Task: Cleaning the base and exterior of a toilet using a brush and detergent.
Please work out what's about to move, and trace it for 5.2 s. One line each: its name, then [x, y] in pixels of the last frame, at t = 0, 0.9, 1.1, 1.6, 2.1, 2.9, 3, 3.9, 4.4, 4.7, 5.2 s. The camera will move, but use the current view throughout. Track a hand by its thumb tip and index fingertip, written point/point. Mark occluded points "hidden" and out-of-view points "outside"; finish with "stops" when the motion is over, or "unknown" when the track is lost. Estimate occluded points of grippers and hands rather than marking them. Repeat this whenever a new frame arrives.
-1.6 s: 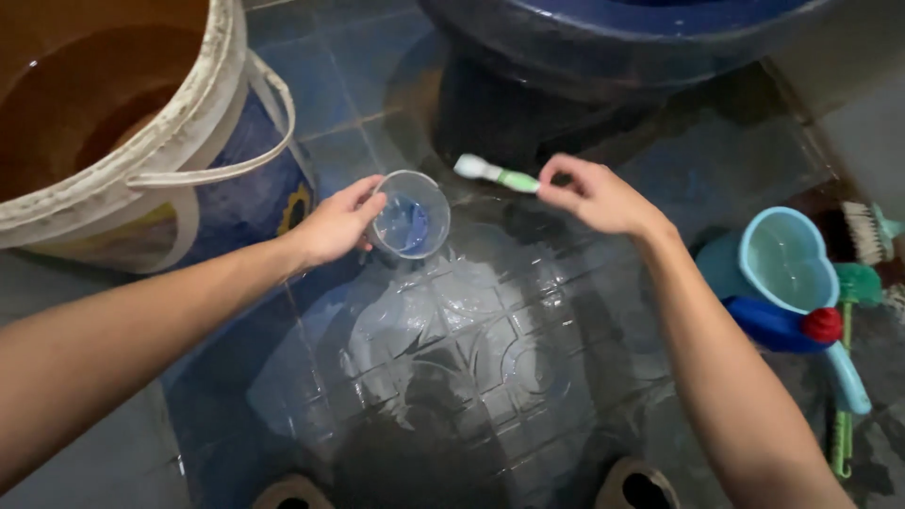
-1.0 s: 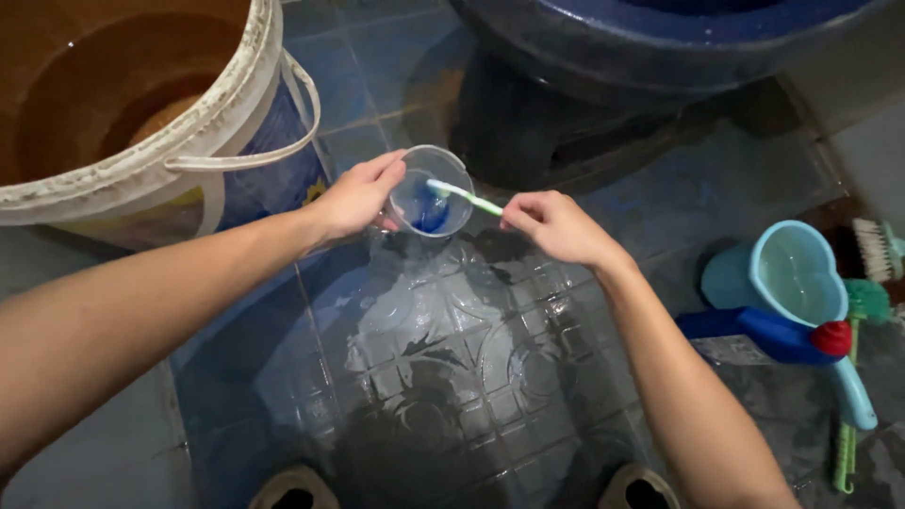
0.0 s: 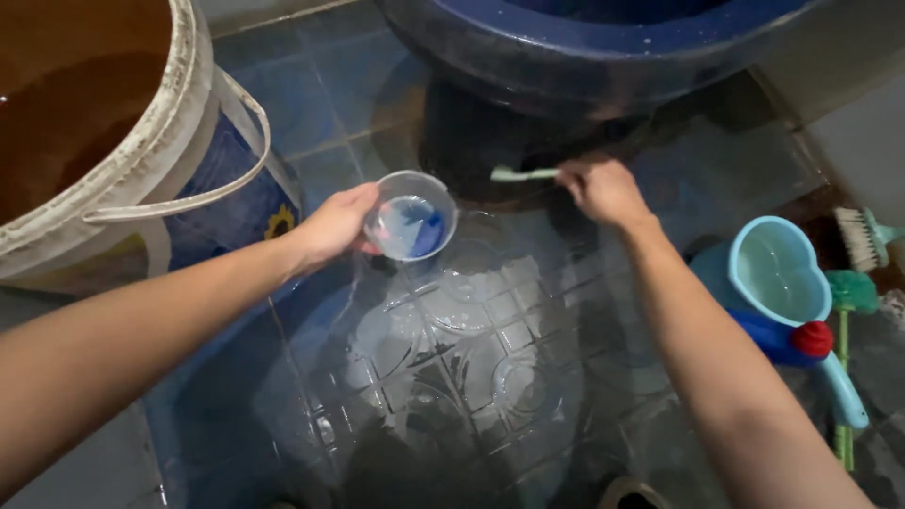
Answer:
clear plastic cup: [410, 216] [362, 231] [378, 223] [497, 198] [503, 177] [574, 220] [566, 221] [522, 204] [584, 200] [585, 200] [577, 193]
green and white toothbrush: [539, 174] [505, 166] [494, 179] [558, 221] [546, 188] [584, 188] [562, 198] [598, 194] [637, 199] [598, 244] [626, 209]
left hand: [374, 188]/[394, 204] [322, 204]/[345, 206] [336, 197]/[358, 201] [462, 157]/[476, 174] [477, 122]/[497, 146] [546, 192]/[559, 202] [537, 203]/[548, 210] [494, 193]/[494, 188] [567, 203]/[544, 173] [573, 207]/[551, 172] [559, 190]/[543, 177]
right hand: [563, 176]/[564, 173] [523, 176]/[526, 175] [514, 191]/[514, 189] [559, 238]/[557, 236] [556, 213]/[558, 205] [591, 209]/[582, 208] [573, 221]/[568, 212] [607, 214]/[598, 214] [655, 216]/[648, 220] [627, 258]/[614, 262] [637, 227]/[627, 244]

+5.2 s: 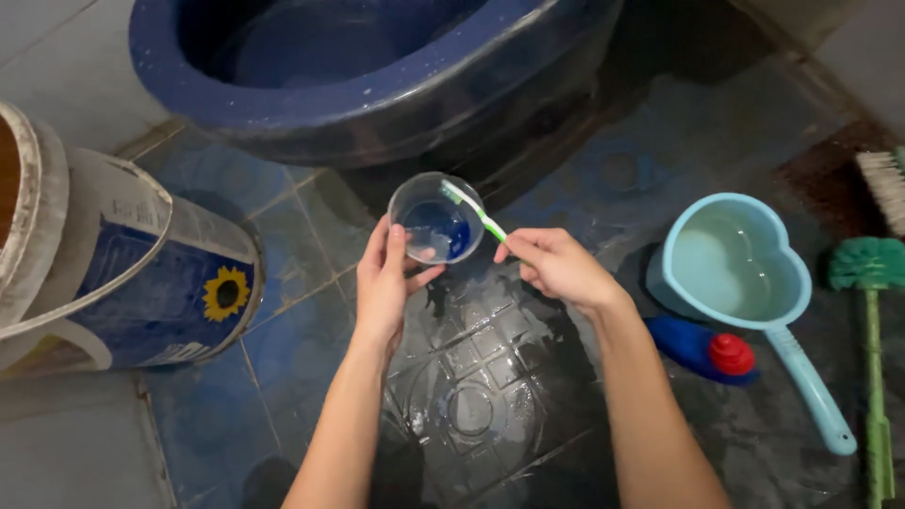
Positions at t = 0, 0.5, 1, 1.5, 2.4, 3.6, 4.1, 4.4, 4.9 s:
clear plastic cup: [436, 219] [407, 223] [354, 222] [342, 235] [379, 240] [459, 284] [411, 216] [381, 248] [378, 245]
green and white toothbrush: [489, 225] [506, 134] [499, 106] [467, 131] [500, 144] [497, 140] [516, 129] [522, 116] [516, 139]
left hand: [397, 228]/[402, 210] [368, 237]/[380, 224] [312, 248]/[331, 232] [302, 256]/[320, 241] [326, 247]/[346, 230] [422, 287]/[436, 288] [359, 228]/[388, 218] [318, 246]/[372, 219] [317, 243]/[370, 224]
right hand: [507, 242]/[500, 263] [489, 148]/[474, 158] [482, 141]/[489, 136] [466, 142]/[474, 152] [500, 145]/[495, 164] [495, 149]/[489, 162] [507, 153]/[523, 161] [522, 136]/[542, 142] [506, 154]/[498, 176]

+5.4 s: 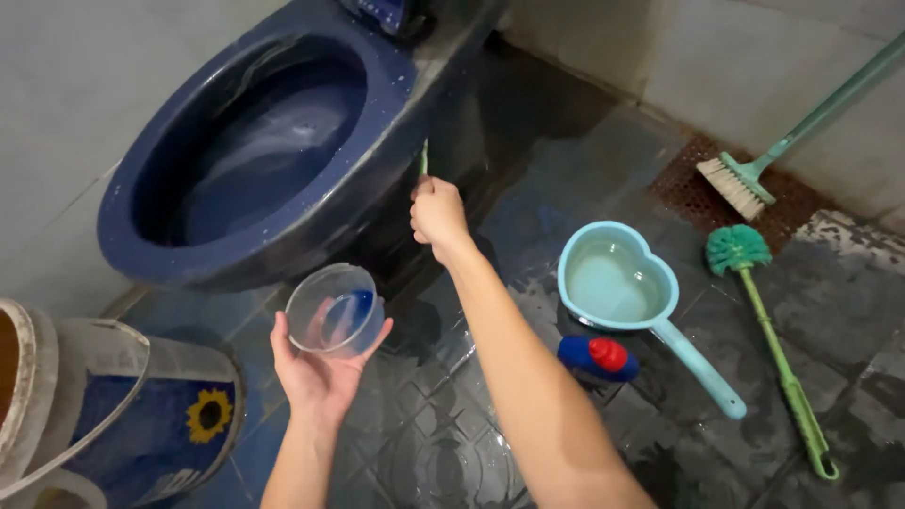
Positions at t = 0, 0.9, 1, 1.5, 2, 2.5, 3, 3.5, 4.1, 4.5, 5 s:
clear plastic cup: [335, 311] [343, 316] [352, 315] [343, 305] [306, 340] [288, 341] [289, 348] [277, 346] [256, 352] [257, 350] [276, 338]
green and white toothbrush: [424, 170] [424, 211] [428, 202] [420, 200] [414, 248] [380, 260] [371, 240] [354, 249] [366, 246] [370, 244] [389, 223]
left hand: [276, 313]/[333, 296] [283, 324]/[334, 302] [289, 319]/[343, 295] [288, 299]/[357, 282] [247, 343]/[310, 311] [230, 342]/[295, 308] [225, 351]/[286, 318] [217, 353]/[280, 318] [192, 363]/[256, 325] [197, 358]/[262, 321] [214, 345]/[279, 309]
right hand: [421, 182]/[415, 201] [426, 235]/[423, 250] [425, 229]/[421, 246] [420, 231]/[415, 254] [421, 269]/[417, 288] [397, 266]/[399, 255] [387, 238]/[387, 224] [376, 244]/[375, 234] [386, 241]/[392, 232] [389, 241]/[395, 230] [406, 224]/[414, 213]

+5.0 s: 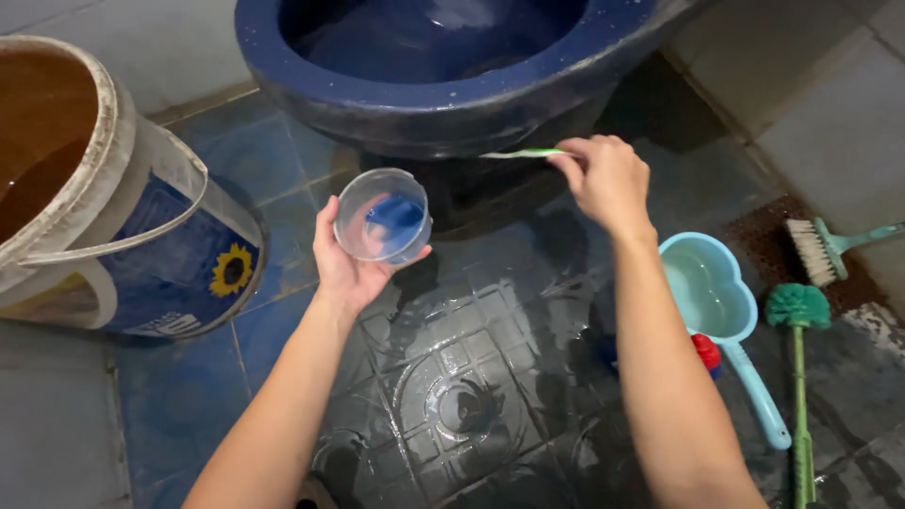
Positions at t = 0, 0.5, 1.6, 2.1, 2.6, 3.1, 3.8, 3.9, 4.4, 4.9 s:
clear plastic cup: [383, 218] [375, 220] [418, 239] [438, 229] [437, 231] [440, 222] [447, 226] [448, 228] [438, 223] [431, 226]
green and white toothbrush: [534, 153] [522, 160] [545, 198] [519, 212] [525, 204] [480, 217] [486, 227] [462, 237] [494, 246] [557, 196]
left hand: [330, 198]/[391, 191] [323, 203]/[383, 194] [378, 215]/[425, 216] [399, 208]/[440, 208] [397, 212]/[434, 207] [415, 207]/[418, 191] [410, 206]/[427, 196] [413, 206]/[435, 201] [405, 203]/[427, 201] [393, 209]/[422, 207]
right hand: [554, 160]/[561, 154] [524, 162]/[530, 160] [550, 210]/[550, 220] [539, 220]/[539, 230] [540, 214]/[542, 222] [501, 231]/[504, 226] [501, 240]/[508, 250] [481, 250]/[486, 257] [510, 249]/[509, 275] [564, 212]/[565, 209]

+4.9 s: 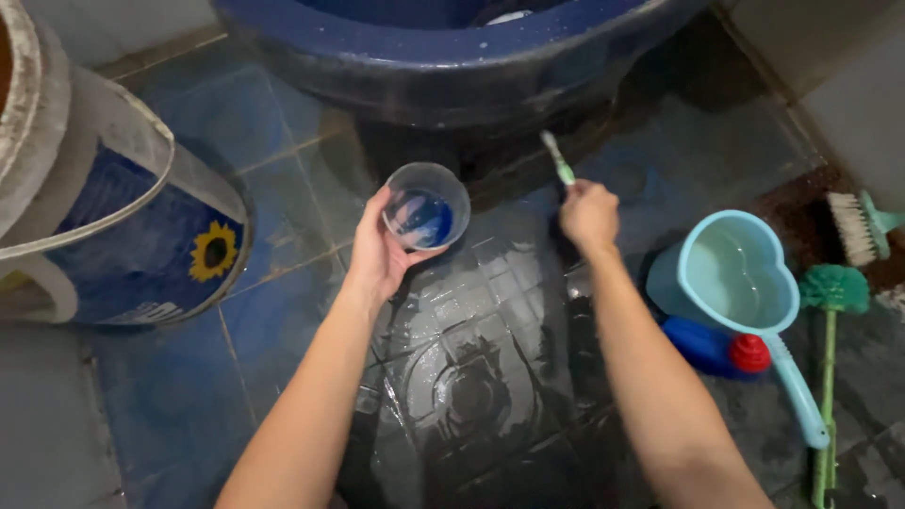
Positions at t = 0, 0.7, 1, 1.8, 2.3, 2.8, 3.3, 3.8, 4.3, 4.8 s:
clear plastic cup: [426, 208] [423, 208] [423, 204] [386, 186] [408, 203] [474, 205] [479, 202] [449, 202] [451, 212] [473, 194]
green and white toothbrush: [563, 168] [502, 186] [513, 183] [468, 190] [553, 173] [518, 202] [542, 192] [545, 177] [568, 151] [575, 99]
left hand: [382, 190]/[414, 185] [384, 189]/[415, 185] [378, 185]/[409, 184] [338, 177]/[375, 170] [359, 201]/[391, 187] [429, 202]/[452, 188] [443, 190]/[470, 182] [409, 195]/[443, 182] [414, 200]/[445, 190] [438, 163]/[473, 181]
right hand: [570, 186]/[570, 183] [517, 209]/[515, 208] [526, 205]/[530, 206] [475, 208]/[478, 209] [555, 197]/[564, 195] [527, 224]/[526, 227] [536, 212]/[526, 219] [519, 188]/[516, 203] [558, 175]/[541, 178] [561, 120]/[543, 127]

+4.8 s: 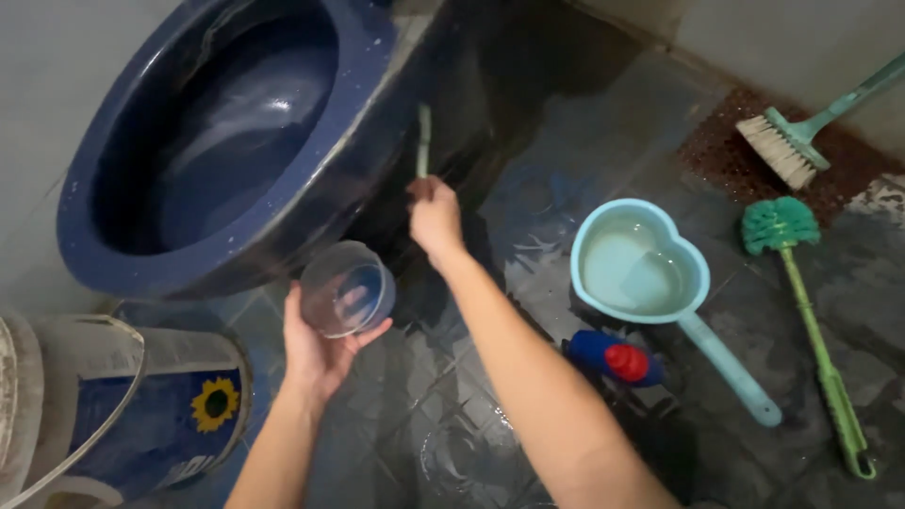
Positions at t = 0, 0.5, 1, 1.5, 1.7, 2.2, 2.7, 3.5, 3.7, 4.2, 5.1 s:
clear plastic cup: [348, 290] [362, 314] [375, 292] [373, 297] [360, 306] [340, 323] [363, 289] [351, 298] [358, 301] [357, 315] [333, 333]
green and white toothbrush: [423, 156] [424, 154] [424, 150] [431, 221] [432, 188] [411, 196] [402, 240] [396, 319] [406, 310] [432, 247] [392, 279]
left hand: [294, 285]/[350, 276] [312, 302]/[366, 291] [324, 293]/[372, 284] [326, 307]/[367, 286] [313, 319]/[356, 296] [293, 332]/[332, 308] [312, 296]/[346, 278] [324, 306]/[315, 280] [332, 306]/[326, 282] [318, 318]/[340, 312] [294, 347]/[318, 333]
right hand: [419, 179]/[409, 191] [427, 180]/[426, 176] [427, 172]/[426, 169] [445, 240]/[443, 244] [442, 215]/[439, 221] [412, 212]/[400, 227] [430, 251]/[421, 271] [414, 332]/[420, 329] [422, 331]/[426, 325] [445, 265]/[449, 260] [409, 297]/[403, 308]

